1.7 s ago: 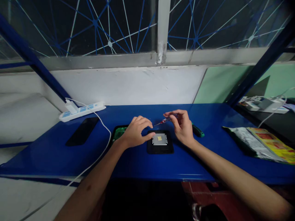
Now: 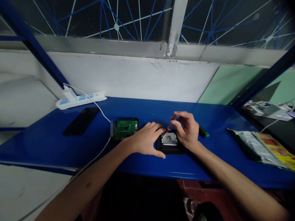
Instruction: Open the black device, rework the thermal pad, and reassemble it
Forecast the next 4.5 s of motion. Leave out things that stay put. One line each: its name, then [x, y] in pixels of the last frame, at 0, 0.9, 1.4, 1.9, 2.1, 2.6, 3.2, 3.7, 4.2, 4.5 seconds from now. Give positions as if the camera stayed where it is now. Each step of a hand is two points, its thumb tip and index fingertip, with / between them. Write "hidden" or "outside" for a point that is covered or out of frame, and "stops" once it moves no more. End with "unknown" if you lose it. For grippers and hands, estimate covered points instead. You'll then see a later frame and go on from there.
right hand: [171, 121]/[173, 115] [169, 123]/[172, 115] [166, 123]/[168, 115] [169, 123]/[167, 115] [166, 124]/[168, 117] [166, 125]/[166, 116] [171, 122]/[167, 115] [172, 121]/[168, 112] [166, 124]/[168, 117] [171, 122]/[170, 113]

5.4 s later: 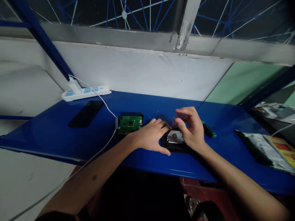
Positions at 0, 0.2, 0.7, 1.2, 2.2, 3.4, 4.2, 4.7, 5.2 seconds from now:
small screwdriver with clear and red handle: [174, 124] [174, 124] [174, 124] [174, 122] [174, 122] [174, 123] [174, 124] [175, 124] [178, 116]
left hand: [170, 157]/[173, 130] [171, 156]/[173, 130] [170, 157]/[172, 130] [171, 156]/[172, 130] [170, 157]/[172, 130] [171, 157]/[172, 130] [170, 157]/[173, 130] [170, 157]/[173, 130] [172, 130]/[166, 119]
right hand: [175, 120]/[175, 112] [173, 120]/[175, 112] [176, 120]/[175, 111] [180, 118]/[177, 109] [178, 119]/[177, 109] [179, 119]/[178, 111] [180, 119]/[177, 110] [179, 119]/[178, 109] [183, 113]/[185, 107]

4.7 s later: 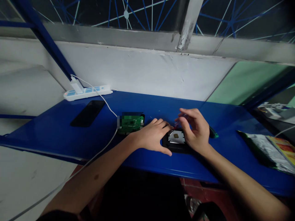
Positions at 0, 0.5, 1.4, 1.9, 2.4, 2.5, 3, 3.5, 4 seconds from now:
small screwdriver with clear and red handle: [177, 124] [180, 117] [190, 113] hidden hidden hidden hidden hidden hidden
silver metal plate with yellow thermal pad: [177, 137] [177, 137] [177, 137] [177, 137] [177, 137] [177, 137] [174, 136] [175, 133] [175, 130]
left hand: [172, 158]/[174, 130] [174, 130]/[167, 119] [169, 128]/[166, 124] [172, 154]/[174, 128] [171, 157]/[172, 127] [171, 157]/[172, 127] [170, 158]/[171, 126] [170, 156]/[170, 123] [171, 140]/[172, 123]
right hand: [181, 119]/[180, 110] [185, 113]/[187, 107] [194, 106]/[195, 100] [181, 116]/[181, 111] [180, 119]/[180, 116] [177, 132]/[176, 123] [175, 146]/[173, 131] [175, 141]/[174, 128] [176, 139]/[176, 124]

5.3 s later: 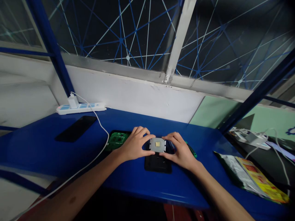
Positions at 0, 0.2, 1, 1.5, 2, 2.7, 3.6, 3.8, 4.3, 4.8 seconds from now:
left hand: [153, 152]/[155, 138] [154, 152]/[156, 139] [163, 162]/[162, 140] [156, 153]/[157, 138] [154, 149]/[155, 137] [154, 150]/[155, 137] [154, 153]/[156, 139] [155, 154]/[158, 141] [160, 158]/[159, 140] [161, 162]/[162, 141]
right hand: [161, 154]/[162, 139] [160, 155]/[162, 140] [155, 158]/[157, 143] [160, 151]/[159, 138] [161, 150]/[161, 136] [162, 150]/[162, 136] [159, 155]/[161, 139] [158, 156]/[158, 140] [157, 163]/[160, 138] [154, 157]/[157, 143]

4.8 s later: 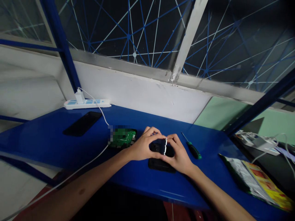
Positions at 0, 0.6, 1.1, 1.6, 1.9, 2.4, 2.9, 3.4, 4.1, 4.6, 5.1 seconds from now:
silver metal plate with yellow thermal pad: [165, 147] [162, 142] [162, 142] [162, 142] [162, 143] [160, 145] [163, 153] stops
left hand: [165, 161]/[167, 140] [160, 151]/[161, 135] [159, 150]/[160, 135] [159, 150]/[159, 136] [159, 151]/[160, 136] [159, 153]/[159, 141] [162, 164]/[160, 149] [163, 165]/[160, 152] [164, 163]/[162, 150] [164, 163]/[161, 150] [162, 162]/[160, 150]
right hand: [159, 155]/[161, 141] [164, 150]/[166, 136] [166, 149]/[167, 135] [166, 150]/[167, 135] [165, 151]/[167, 136] [164, 153]/[164, 139] [170, 138]/[169, 135] unknown

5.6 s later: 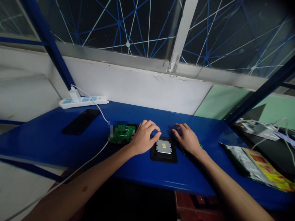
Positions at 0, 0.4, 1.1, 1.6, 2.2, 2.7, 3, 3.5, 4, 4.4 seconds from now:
small screwdriver with clear and red handle: hidden [177, 130] [167, 127] [165, 129] [175, 124] [183, 132] stops
left hand: [160, 132]/[159, 133] [149, 120]/[155, 125] [149, 121]/[154, 126] [150, 121]/[155, 127] [152, 124]/[156, 128] [164, 133]/[166, 133] [163, 137]/[166, 139] [164, 137]/[166, 139] [170, 143]/[165, 141] [166, 140]/[165, 140]
right hand: [174, 130]/[174, 125] [176, 128]/[175, 121] [173, 128]/[177, 125] [169, 130]/[173, 127] [182, 123]/[186, 119] [189, 126]/[190, 123] [189, 127]/[191, 125] stops

